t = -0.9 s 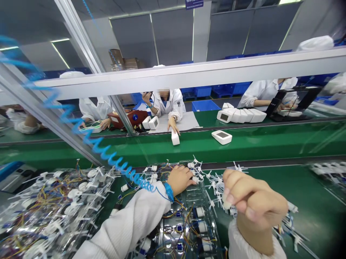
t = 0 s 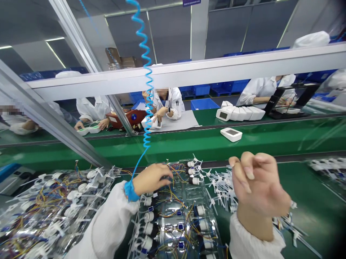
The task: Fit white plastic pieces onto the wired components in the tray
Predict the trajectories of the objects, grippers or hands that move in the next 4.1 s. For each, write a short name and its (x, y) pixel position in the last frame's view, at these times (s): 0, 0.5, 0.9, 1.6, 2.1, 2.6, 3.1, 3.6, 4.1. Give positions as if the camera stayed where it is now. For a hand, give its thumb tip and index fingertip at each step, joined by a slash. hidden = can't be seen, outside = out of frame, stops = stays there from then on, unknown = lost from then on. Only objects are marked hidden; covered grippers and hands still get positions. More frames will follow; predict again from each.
black and white wired pump with blue valve: (125, 187) (125, 187) (127, 180) (131, 172) (128, 157) (160, 164) (166, 164) (153, 164) (152, 175)
left hand: (171, 181)/(174, 179) (173, 204)/(178, 200) (128, 174)/(127, 172) (140, 166)/(138, 165) (136, 156)/(139, 156) (165, 202)/(171, 214) (172, 180)/(176, 175) (159, 186)/(165, 180) (164, 182)/(169, 180)
right hand: (276, 184)/(262, 163) (224, 167)/(222, 168) (213, 168)/(212, 171) (201, 171)/(202, 176) (163, 175)/(152, 182) (171, 170)/(169, 166) (177, 170)/(176, 163) (166, 172)/(167, 169) (160, 180)/(155, 182)

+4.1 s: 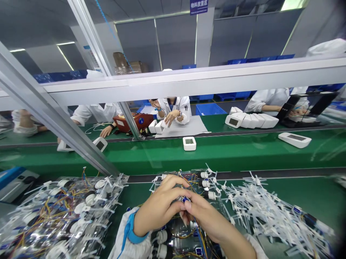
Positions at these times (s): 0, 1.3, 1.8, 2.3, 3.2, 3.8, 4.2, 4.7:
black and white wired pump with blue valve: (187, 201) (265, 184) (263, 183) (260, 182) (225, 209) (212, 193) (206, 191) (203, 189)
white plastic branched tube piece: hidden hidden hidden hidden (203, 207) (185, 201) (187, 196) (188, 194)
left hand: (187, 202)/(192, 199) (181, 192)/(184, 191) (182, 193)/(185, 192) (183, 195)/(186, 194) (196, 215)/(196, 196) (190, 203)/(192, 202) (193, 204)/(184, 206) (193, 199)/(195, 193)
right hand: (184, 200)/(174, 200) (256, 178)/(258, 182) unknown

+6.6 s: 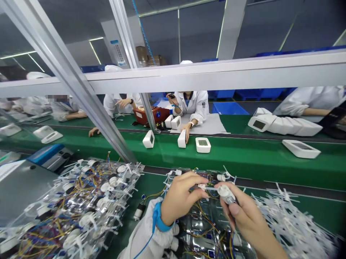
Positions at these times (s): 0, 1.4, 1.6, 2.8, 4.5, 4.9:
black and white wired pump with blue valve: (226, 194) (218, 198) stops
white plastic branched tube piece: (204, 188) (209, 193) (209, 193) (210, 192) hidden hidden
left hand: (211, 194)/(210, 183) (211, 192)/(212, 192) (212, 193)/(213, 193) (212, 190)/(213, 192) (213, 195)/(212, 196) (215, 194)/(213, 198)
right hand: (229, 202)/(216, 190) (217, 204)/(209, 196) (215, 204)/(208, 196) (218, 206)/(209, 199) (217, 209)/(210, 194) (213, 207)/(206, 196)

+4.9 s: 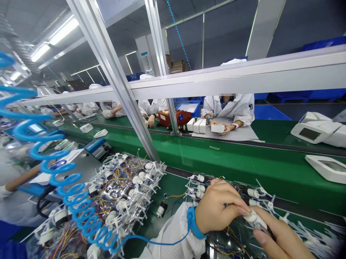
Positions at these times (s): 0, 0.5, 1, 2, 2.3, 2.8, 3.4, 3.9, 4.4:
black and white wired pump with blue valve: (254, 219) (255, 220) (254, 217) (247, 210) (249, 211) (248, 211) (247, 211) (250, 215) (249, 214)
left hand: (254, 211)/(249, 215) (251, 210)/(247, 210) (249, 209)/(250, 207) (235, 202)/(237, 204) (240, 205)/(244, 210) (243, 209)/(246, 213) (248, 214)/(247, 214) (250, 215)/(248, 219) (248, 216)/(246, 216)
right hand: (248, 226)/(237, 211) (248, 225)/(242, 224) (246, 220)/(245, 223) (242, 214)/(234, 206) (243, 216)/(237, 210) (242, 216)/(237, 213) (240, 218)/(234, 212) (241, 217)/(239, 219) (242, 218)/(237, 217)

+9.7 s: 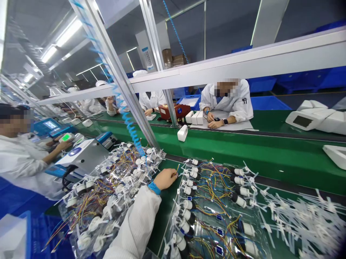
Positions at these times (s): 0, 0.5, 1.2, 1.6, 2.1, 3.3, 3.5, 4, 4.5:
black and white wired pump with blue valve: (170, 179) (169, 166) (218, 170) (219, 162) (226, 166) (215, 167) (216, 166) (210, 174) (213, 183)
left hand: (180, 176)/(176, 177) (166, 157)/(170, 159) (216, 184)/(222, 179) (218, 177)/(220, 169) (211, 175)/(212, 168) (208, 192)/(214, 187) (208, 185)/(214, 182) (208, 177)/(213, 178) (213, 191)/(219, 187)

